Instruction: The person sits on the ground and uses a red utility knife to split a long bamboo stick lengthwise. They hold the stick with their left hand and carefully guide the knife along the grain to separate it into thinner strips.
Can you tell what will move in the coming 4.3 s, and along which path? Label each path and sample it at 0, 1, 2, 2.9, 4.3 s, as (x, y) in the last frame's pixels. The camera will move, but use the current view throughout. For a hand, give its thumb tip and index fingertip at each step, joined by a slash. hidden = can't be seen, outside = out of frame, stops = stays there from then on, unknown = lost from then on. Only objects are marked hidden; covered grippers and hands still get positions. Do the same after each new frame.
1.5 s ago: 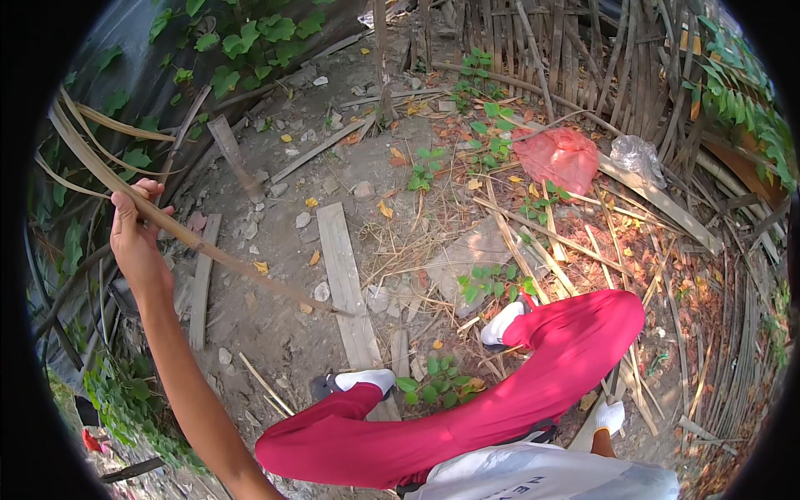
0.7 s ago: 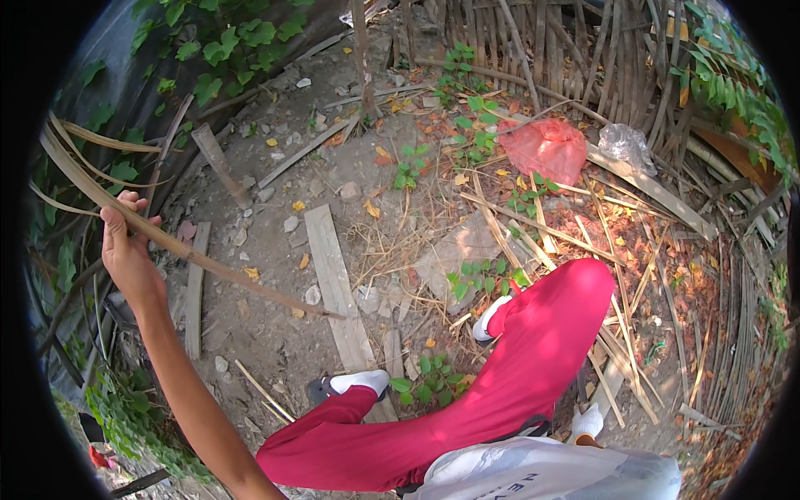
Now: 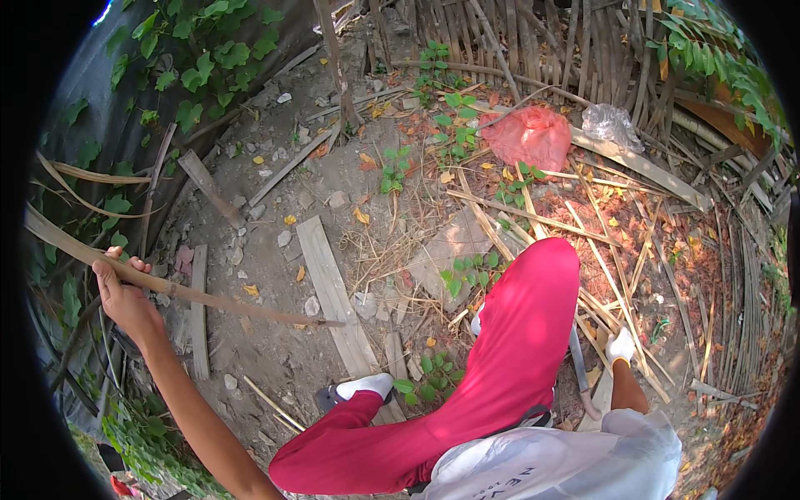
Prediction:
long bamboo strip: (162, 286) (158, 290) (150, 300) (384, 231) (389, 278)
long bamboo strip: (588, 300) (572, 246) (555, 191) (566, 72) (407, 263)
left hand: (98, 262)/(114, 251) (98, 270)/(114, 257) (85, 288)/(97, 269) (322, 229)/(337, 223) (271, 342)/(254, 328)
right hand: (613, 335)/(620, 332) (616, 307)/(620, 300) (606, 269)/(612, 245) (656, 219)/(655, 201) (457, 245)/(443, 240)

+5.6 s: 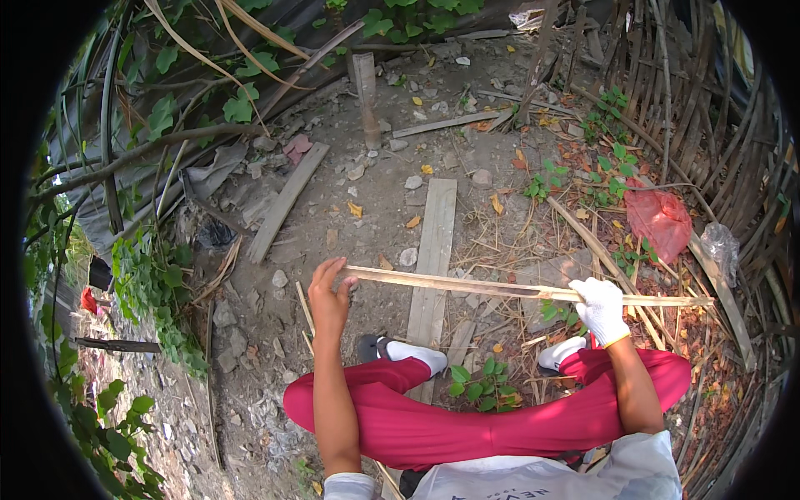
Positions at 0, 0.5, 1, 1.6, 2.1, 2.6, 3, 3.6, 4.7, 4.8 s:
long bamboo strip: (512, 290) (517, 295) (527, 299) (526, 292) (529, 294) (528, 291) (529, 293) (534, 297) (405, 266) (381, 267)
long bamboo strip: (519, 287) (527, 293) (534, 295) (533, 289) (536, 290) (533, 289) (536, 290) (541, 294) (660, 284) (660, 284)
left hand: (351, 278)/(344, 260) (350, 279)/(353, 280) (372, 289)/(371, 284) (363, 286)/(363, 277) (360, 287)/(363, 285) (342, 265)/(350, 267) (384, 287)/(383, 282) (367, 277)/(366, 272) (334, 332)/(322, 324) (314, 345)/(301, 331)
right hand: (580, 300)/(576, 289) (594, 301)/(587, 287) (596, 302)/(588, 288) (601, 297)/(594, 282) (601, 298)/(594, 282) (598, 300)/(592, 284) (595, 298)/(589, 285) (591, 299)/(586, 287) (722, 307)/(731, 298) (695, 311)/(699, 304)

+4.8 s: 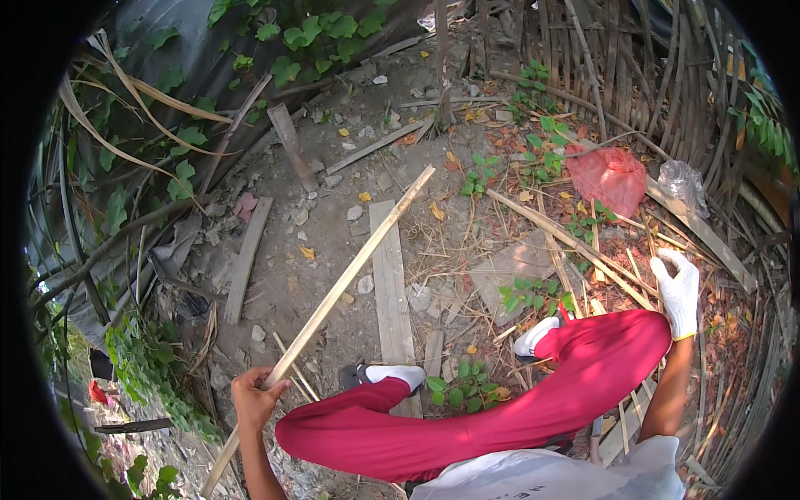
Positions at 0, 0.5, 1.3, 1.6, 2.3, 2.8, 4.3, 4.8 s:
long bamboo strip: (328, 304) (339, 303) (348, 329) (348, 344) (288, 334) (249, 323) (276, 327) (276, 323)
left hand: (287, 386)/(273, 376) (272, 407)/(257, 399) (269, 435)/(256, 431) (266, 439)/(253, 434) (225, 450)/(217, 447) (219, 449)/(213, 449) (229, 436)/(220, 437) (233, 432)/(224, 433)
right hand: (657, 262)/(662, 253) (488, 232)/(479, 233) (446, 217)/(445, 225) (460, 234)/(458, 240) (514, 206)/(516, 207) (494, 220)/(501, 210) (502, 221)/(504, 191) (657, 186)/(660, 177)

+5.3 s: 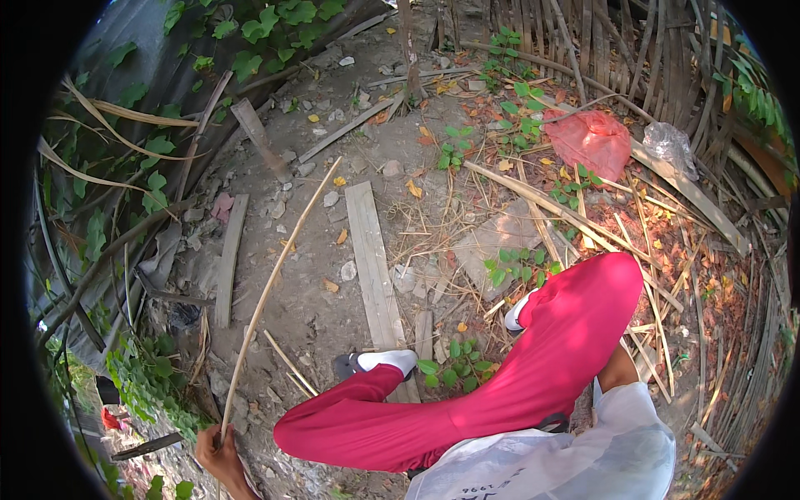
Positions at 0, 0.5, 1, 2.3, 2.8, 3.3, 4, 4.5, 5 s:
long bamboo strip: (256, 315) (282, 327) (327, 321) (388, 339) (389, 335) (409, 334) (398, 338) (421, 332) (385, 332)
red utility knife: (587, 283) (639, 276) (723, 261) (444, 270) (450, 266) (456, 270) (465, 266) (462, 274) (411, 316)
left hand: (225, 429)/(218, 432) (267, 445)/(258, 446) (317, 447)/(309, 447) (342, 447)/(326, 445) (330, 444)/(320, 441) (357, 453)/(359, 448) (340, 441)/(329, 429) (373, 457)/(378, 453) (388, 372)/(370, 339)
right hand: (602, 280)/(608, 286) (627, 270)/(623, 277) (727, 221)/(721, 226) (432, 247)/(426, 250) (435, 251)/(429, 244) (442, 247)/(442, 254) (455, 240)/(452, 240) (449, 250)/(443, 255) (390, 302)/(385, 306)

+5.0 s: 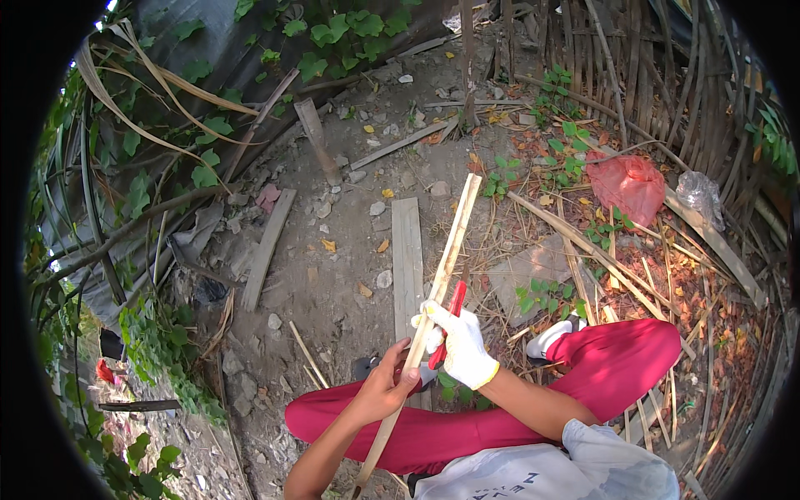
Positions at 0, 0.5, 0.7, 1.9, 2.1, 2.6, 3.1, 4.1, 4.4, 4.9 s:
long bamboo strip: (421, 335) (399, 332) (417, 344) (408, 334) (404, 334) (367, 319) (369, 314) (419, 340) (432, 351) (437, 357)
red utility knife: (449, 322) (477, 282) (461, 288) (464, 293) (457, 293) (506, 296) (516, 291) (468, 298) (466, 307) (467, 312)
left hand: (417, 372)/(403, 341) (399, 340)/(417, 343) (416, 349)/(430, 351) (407, 327)/(420, 325) (408, 310)/(423, 308) (455, 285)/(463, 274) (466, 288)/(475, 282) (411, 341)/(430, 346) (426, 353)/(442, 361) (431, 363)/(437, 376)
right hand: (432, 307)/(425, 310) (472, 283)/(471, 282) (461, 289)/(458, 280) (459, 296)/(463, 293) (442, 295)/(443, 300) (534, 261)/(506, 258) (533, 247)/(518, 257) (468, 306)/(470, 293) (464, 310)/(470, 303) (462, 317)/(471, 309)

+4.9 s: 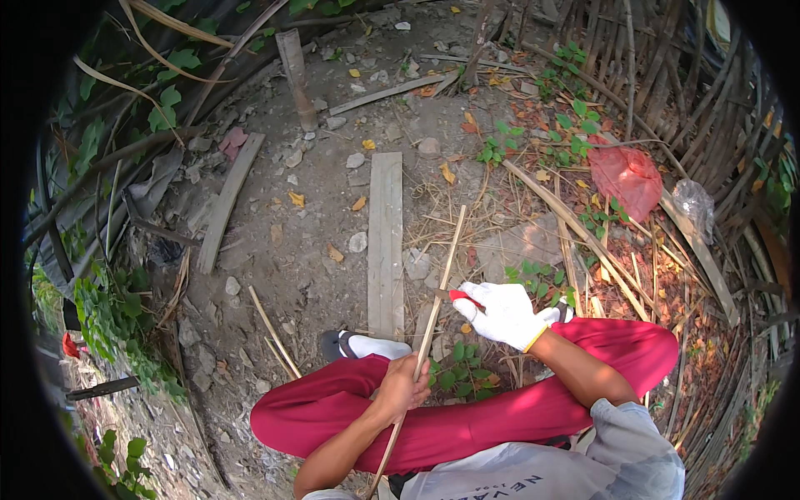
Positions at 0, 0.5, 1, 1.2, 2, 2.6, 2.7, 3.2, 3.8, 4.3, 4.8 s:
long bamboo strip: (425, 347) (432, 378) (411, 342) (408, 341) (387, 366) (396, 363) (401, 366) (392, 376) (391, 356) (396, 373) (399, 353)
red utility knife: (462, 297) (518, 255) (453, 281) (439, 291) (423, 271) (427, 292) (432, 289) (499, 223) (424, 302) (426, 303) (453, 269)
left hand: (418, 354)/(425, 371) (424, 378)/(426, 393) (406, 347)/(420, 359) (399, 350)/(413, 362) (384, 362)/(394, 377) (392, 364)/(399, 380) (398, 365)/(404, 380) (384, 383)/(393, 399) (383, 356)/(393, 380) (414, 387)/(403, 395) (410, 365)/(410, 388)
right hand: (459, 304)/(465, 293) (515, 253)/(524, 264) (449, 287)/(455, 279) (434, 296)/(444, 289) (417, 276)/(431, 266) (427, 298)/(444, 291) (431, 293)/(448, 286) (491, 224)/(502, 228) (421, 309)/(442, 303) (436, 294)/(455, 290) (449, 272)/(461, 283)

